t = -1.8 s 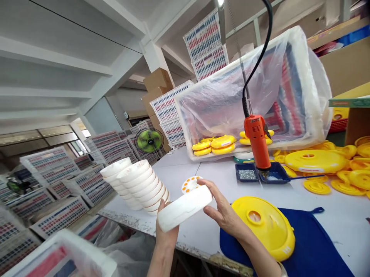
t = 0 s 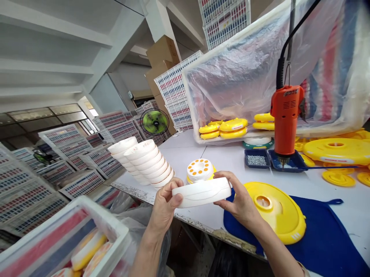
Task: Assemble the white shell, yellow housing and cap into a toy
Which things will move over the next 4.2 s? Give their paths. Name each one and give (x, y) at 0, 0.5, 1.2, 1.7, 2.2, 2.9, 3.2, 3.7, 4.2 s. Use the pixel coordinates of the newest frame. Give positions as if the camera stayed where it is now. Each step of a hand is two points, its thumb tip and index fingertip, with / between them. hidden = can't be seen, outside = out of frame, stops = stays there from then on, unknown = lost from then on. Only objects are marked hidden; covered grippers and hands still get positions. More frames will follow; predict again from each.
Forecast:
white round shell with orange dots: (201, 192) (202, 191) (201, 196) (207, 198) (209, 197) (211, 201) (211, 200) (207, 203) (208, 202)
left hand: (181, 195)/(175, 199) (176, 192)/(178, 195) (193, 190)/(192, 197) (188, 183)/(197, 198) (180, 177)/(185, 177) (214, 193)/(199, 209) (187, 181)/(184, 203) (191, 200)/(180, 208) (201, 193)/(190, 203)
right hand: (212, 197)/(216, 177) (214, 196)/(219, 181) (216, 196)/(217, 186) (219, 200)/(220, 189) (223, 200)/(226, 190) (224, 203)/(219, 196) (221, 207)/(224, 185) (220, 211)/(223, 192) (214, 213)/(216, 195)

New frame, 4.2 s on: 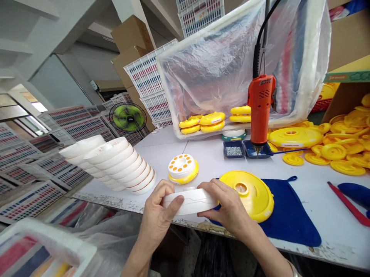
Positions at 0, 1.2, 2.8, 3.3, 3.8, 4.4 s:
white round shell with orange dots: (191, 202) (215, 207) hidden hidden (206, 190) (207, 194)
thin blue paintbrush: (285, 152) (285, 152) (287, 132) (284, 139) (319, 167) (264, 182)
left hand: (182, 193)/(171, 206) (200, 198)/(202, 194) unknown
right hand: (197, 211)/(198, 192) (240, 218)/(237, 189) (276, 132)/(275, 136) (286, 130)/(284, 137) (348, 152)/(352, 166) (275, 178)/(273, 192)

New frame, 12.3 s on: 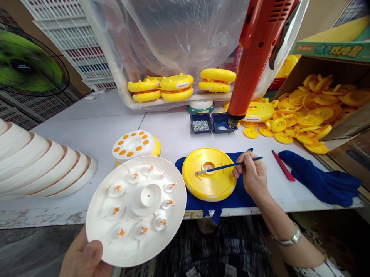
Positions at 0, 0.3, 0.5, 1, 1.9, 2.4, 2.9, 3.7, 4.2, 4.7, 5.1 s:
white round shell with orange dots: hidden (139, 208) (144, 203) (150, 208) hidden hidden (175, 171) (210, 166) (209, 165) (210, 168) (210, 168)
thin blue paintbrush: (229, 165) (250, 167) (257, 167) (228, 179) (297, 116) (251, 100) (253, 116) stops
right hand: (247, 154)/(242, 164) (268, 155)/(267, 165) (280, 154)/(279, 165) (245, 168)/(238, 182) (302, 118)/(289, 128) (239, 105)/(239, 110) (278, 124)/(275, 122) (252, 157)/(250, 143) (229, 156)/(226, 142) (231, 168)/(230, 152) (230, 168)/(230, 151)

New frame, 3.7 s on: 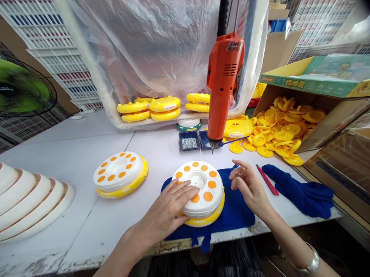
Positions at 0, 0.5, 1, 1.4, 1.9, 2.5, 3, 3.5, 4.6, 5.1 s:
left hand: (190, 216)/(200, 193) (171, 183)/(171, 171) (180, 177)/(178, 169) (181, 174)/(181, 167) (179, 171)/(179, 166) (178, 171)/(178, 166) (181, 170)/(184, 167) (175, 174)/(176, 170) (175, 171)/(178, 166) (176, 177)/(176, 169)
right hand: (235, 176)/(233, 163) (214, 177)/(211, 162) (217, 189)/(216, 171) (217, 189)/(216, 170) (212, 188)/(211, 168) (212, 190)/(211, 168) (209, 188)/(208, 167) (214, 191)/(214, 168) (213, 194)/(214, 170) (209, 194)/(210, 169)

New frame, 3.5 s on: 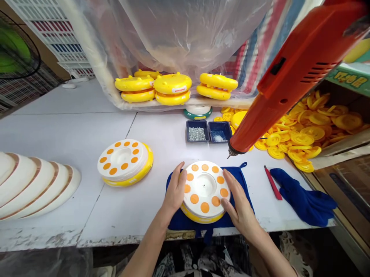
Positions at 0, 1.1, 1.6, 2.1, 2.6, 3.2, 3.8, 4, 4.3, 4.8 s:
left hand: (182, 172)/(182, 165) (183, 171)/(185, 162) (184, 177)/(182, 165) (175, 195)/(179, 183) (192, 211)/(197, 203) (182, 199)/(191, 192) (185, 193)/(188, 193) (182, 181)/(189, 178) (184, 179)/(188, 181) (190, 173)/(195, 175)
right hand: (222, 194)/(225, 171) (222, 198)/(225, 174) (218, 198)/(221, 173) (228, 199)/(220, 183) (218, 212)/(206, 205) (232, 208)/(220, 196) (225, 216)/(214, 205) (231, 212)/(219, 198) (226, 205)/(217, 196) (228, 194)/(222, 186)

